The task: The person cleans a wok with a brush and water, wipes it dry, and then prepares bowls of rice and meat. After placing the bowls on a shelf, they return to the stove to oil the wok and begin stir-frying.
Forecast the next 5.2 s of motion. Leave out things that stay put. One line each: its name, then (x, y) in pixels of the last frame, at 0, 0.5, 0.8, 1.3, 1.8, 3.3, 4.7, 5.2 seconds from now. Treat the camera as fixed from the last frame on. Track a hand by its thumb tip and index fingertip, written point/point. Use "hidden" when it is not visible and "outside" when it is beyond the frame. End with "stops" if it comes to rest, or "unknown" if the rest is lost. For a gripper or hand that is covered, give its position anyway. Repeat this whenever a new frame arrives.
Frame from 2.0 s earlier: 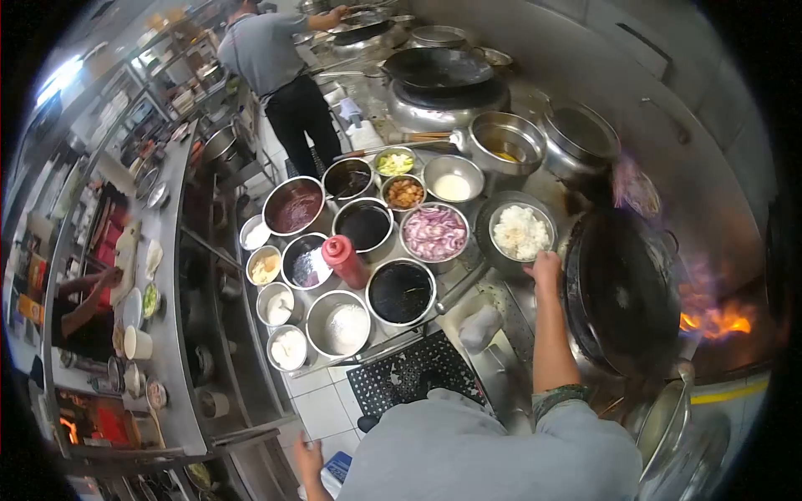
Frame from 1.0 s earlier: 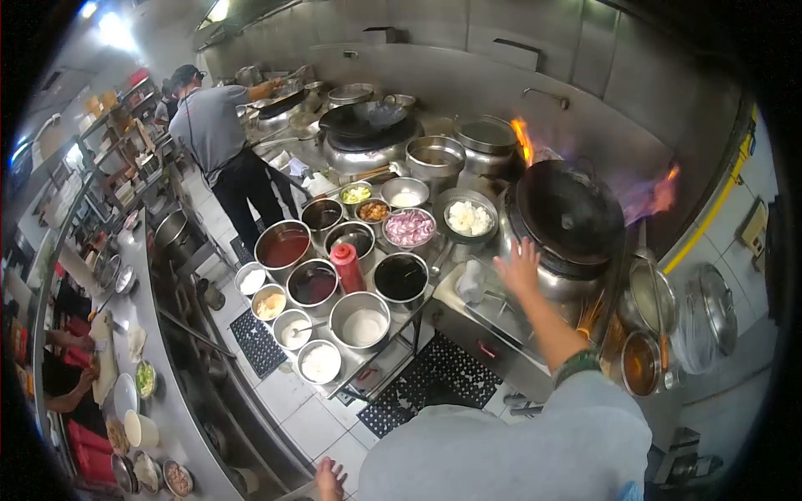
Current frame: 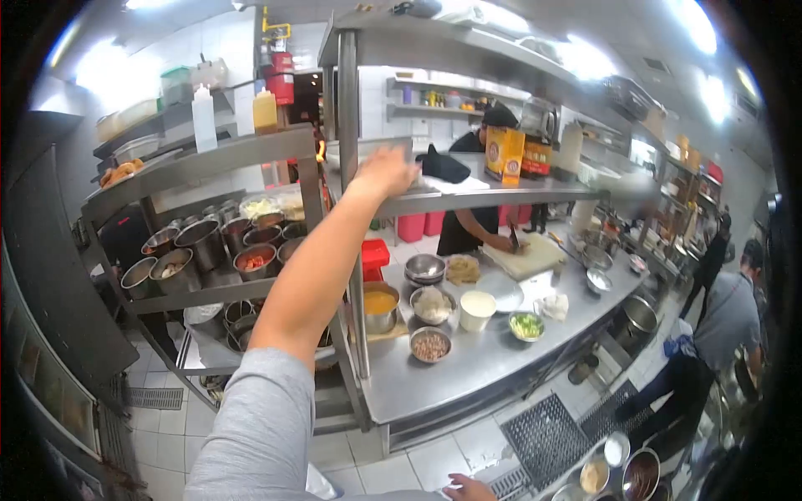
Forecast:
left hand: (414, 174)/(401, 158) (391, 198)/(388, 182) (383, 212)/(381, 203) (378, 212)/(376, 204) (360, 205)/(360, 202) (363, 198)/(364, 194) (364, 200)/(366, 192) (355, 347)/(357, 337)
right hand: (450, 491)/(457, 476) (464, 431)/(468, 417) (413, 432)/(415, 420) (406, 449)/(417, 441) (411, 458)/(422, 452) (420, 469)/(422, 465) (421, 483)/(421, 478) outside

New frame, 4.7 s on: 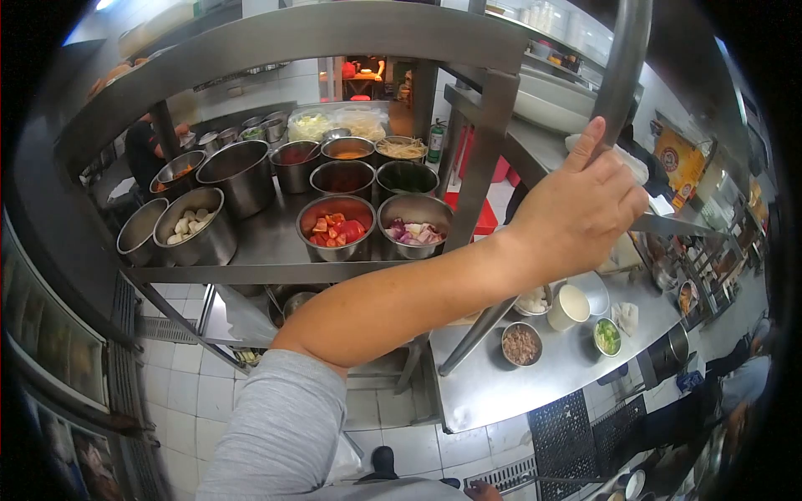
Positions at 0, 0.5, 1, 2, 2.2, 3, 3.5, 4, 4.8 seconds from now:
steel bowl of diced meat: (521, 344) (521, 344) (521, 344) (521, 344) (521, 344) (521, 344) (521, 344) (521, 344) (539, 349)
steel bowl of chopped green vegetables: (606, 337) (606, 337) (606, 337) (606, 337) (606, 337) (606, 337) (606, 337) (606, 337) (554, 367)
left hand: (618, 214)/(626, 202) (534, 436)/(551, 433) outside outside (292, 500)/(289, 499) (321, 480)/(319, 478) (430, 458)/(428, 449) (480, 391)/(478, 381) (525, 348)/(523, 348)
right hand: (476, 496)/(474, 487) outside outside outside outside outside (495, 493)/(498, 486) (600, 391)/(597, 393) (572, 371)/(569, 368)

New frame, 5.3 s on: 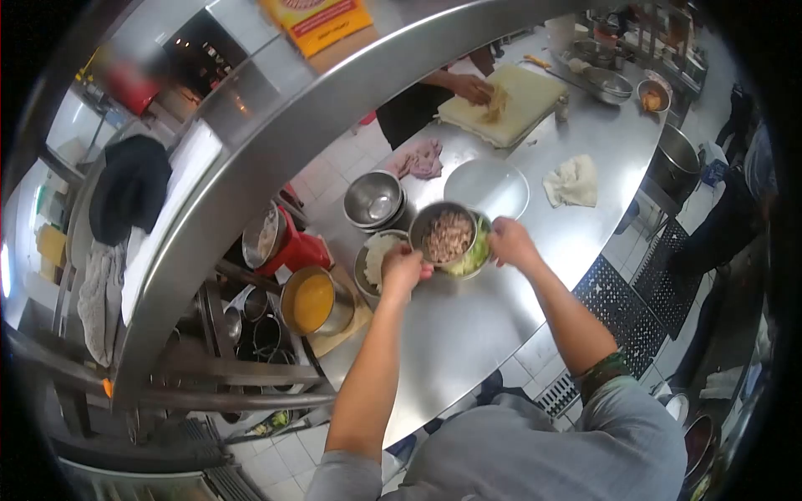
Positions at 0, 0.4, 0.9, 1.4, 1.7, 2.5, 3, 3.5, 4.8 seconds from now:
steel bowl of rice: (377, 262) (377, 262) (377, 262) (377, 262) (377, 262) (429, 274) (525, 498) outside hidden
steel bowl of diced meat: (444, 234) (407, 339) (378, 365) (378, 360) (378, 360) (379, 358) (379, 358) (386, 363) (377, 368)
steel bowl of chopped green vegetables: (469, 253) (436, 351) (411, 361) stops
white plate: (489, 190) (489, 190) (487, 197) (473, 280) (472, 300) stops
left hand: (417, 253)/(417, 251) (390, 360)/(386, 353) (359, 391)/(358, 386) (358, 386)/(357, 382) (369, 390)/(369, 387) (361, 426)/(366, 412) (375, 451)/(378, 435) (382, 407)/(379, 393) (371, 397)/(368, 385)
right hand: (491, 237)/(492, 236) (448, 329)/(449, 323) (484, 244)/(487, 232) (477, 340)/(475, 323) (451, 272)/(451, 268) (473, 287)/(474, 294) outside unknown

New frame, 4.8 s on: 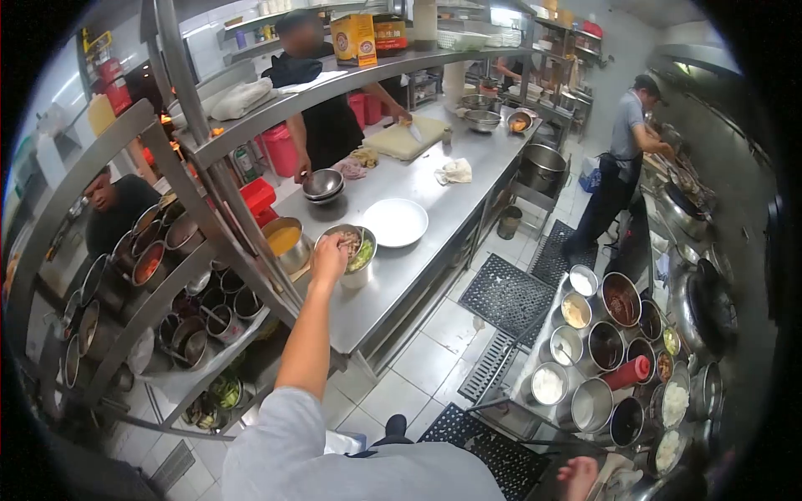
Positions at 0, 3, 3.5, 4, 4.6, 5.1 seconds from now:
steel bowl of diced meat: (342, 247) (336, 238) (345, 241) (352, 252) (361, 265) hidden
left hand: (344, 247)/(342, 241) (337, 238)/(332, 238) (330, 236)/(327, 236) (475, 328)/(466, 311) (483, 476)/(487, 466) (533, 500)/(535, 495)

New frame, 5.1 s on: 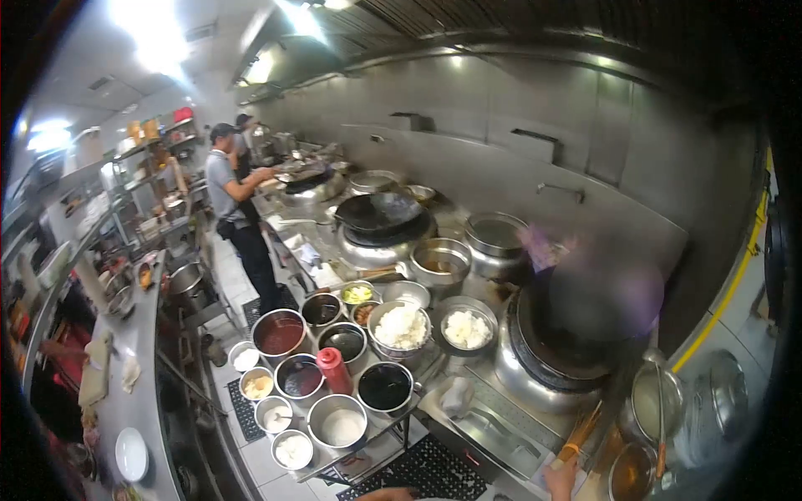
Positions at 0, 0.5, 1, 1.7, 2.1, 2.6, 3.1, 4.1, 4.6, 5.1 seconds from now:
bamboo wok brush: (575, 441) (645, 376) (558, 329) (625, 336) (578, 349) (571, 345) (593, 367) (551, 349) (543, 316) (665, 301)
left hand: (425, 493)/(425, 484) (496, 428)/(506, 412) (556, 380)/(560, 363) (569, 370)/(564, 370) (564, 371)/(559, 370) (564, 372)/(561, 370) (565, 369)/(561, 366) (564, 371)/(562, 367) (563, 375)/(561, 368) (572, 381)/(571, 370)
right hand: (550, 464)/(576, 450) (643, 413)/(639, 400) (566, 348)/(568, 339) (611, 343)/(615, 330) (600, 353)/(599, 342) (589, 351)/(591, 335) (626, 358)/(617, 353) (582, 353)/(578, 338) (565, 335)/(568, 316) (668, 328)/(678, 314)

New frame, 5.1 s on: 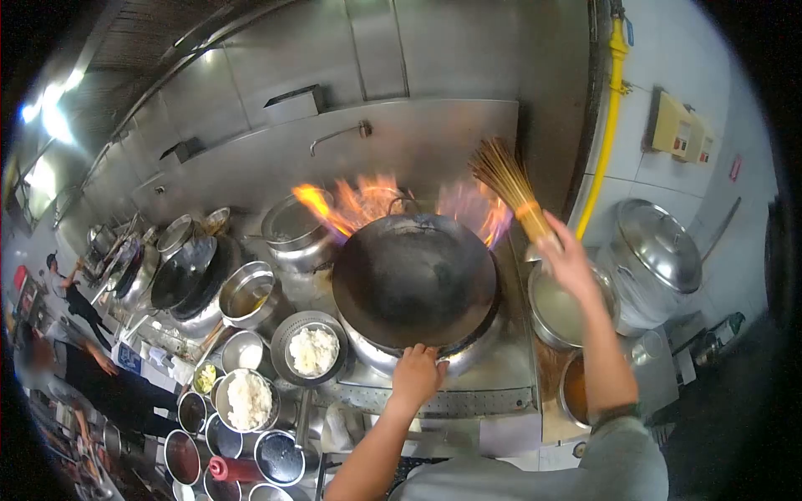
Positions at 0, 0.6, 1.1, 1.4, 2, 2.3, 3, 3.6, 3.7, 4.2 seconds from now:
bamboo wok brush: (519, 198) (516, 382) (506, 395) (509, 387) stops
steel ladle with wooden handle: (541, 256) (541, 256) (541, 256) (541, 256) (541, 256) (541, 256) (581, 297) (441, 264) (374, 279) (254, 301)
left hand: (444, 364)/(435, 351) (430, 395)/(421, 391) (434, 380)/(424, 378) (438, 363)/(430, 361) (436, 365)/(431, 357) (437, 364)/(430, 356) (450, 376)/(443, 365) (444, 380)/(435, 358) (438, 413)/(430, 389) outside
right hand: (539, 243)/(546, 215) (509, 440)/(526, 419) (498, 465)/(505, 442) (543, 413)/(546, 390) (484, 439)/(484, 430) (497, 440)/(497, 433) (600, 345)/(609, 324) (517, 354)/(504, 315) (447, 349)/(429, 312) (261, 325)/(266, 303)

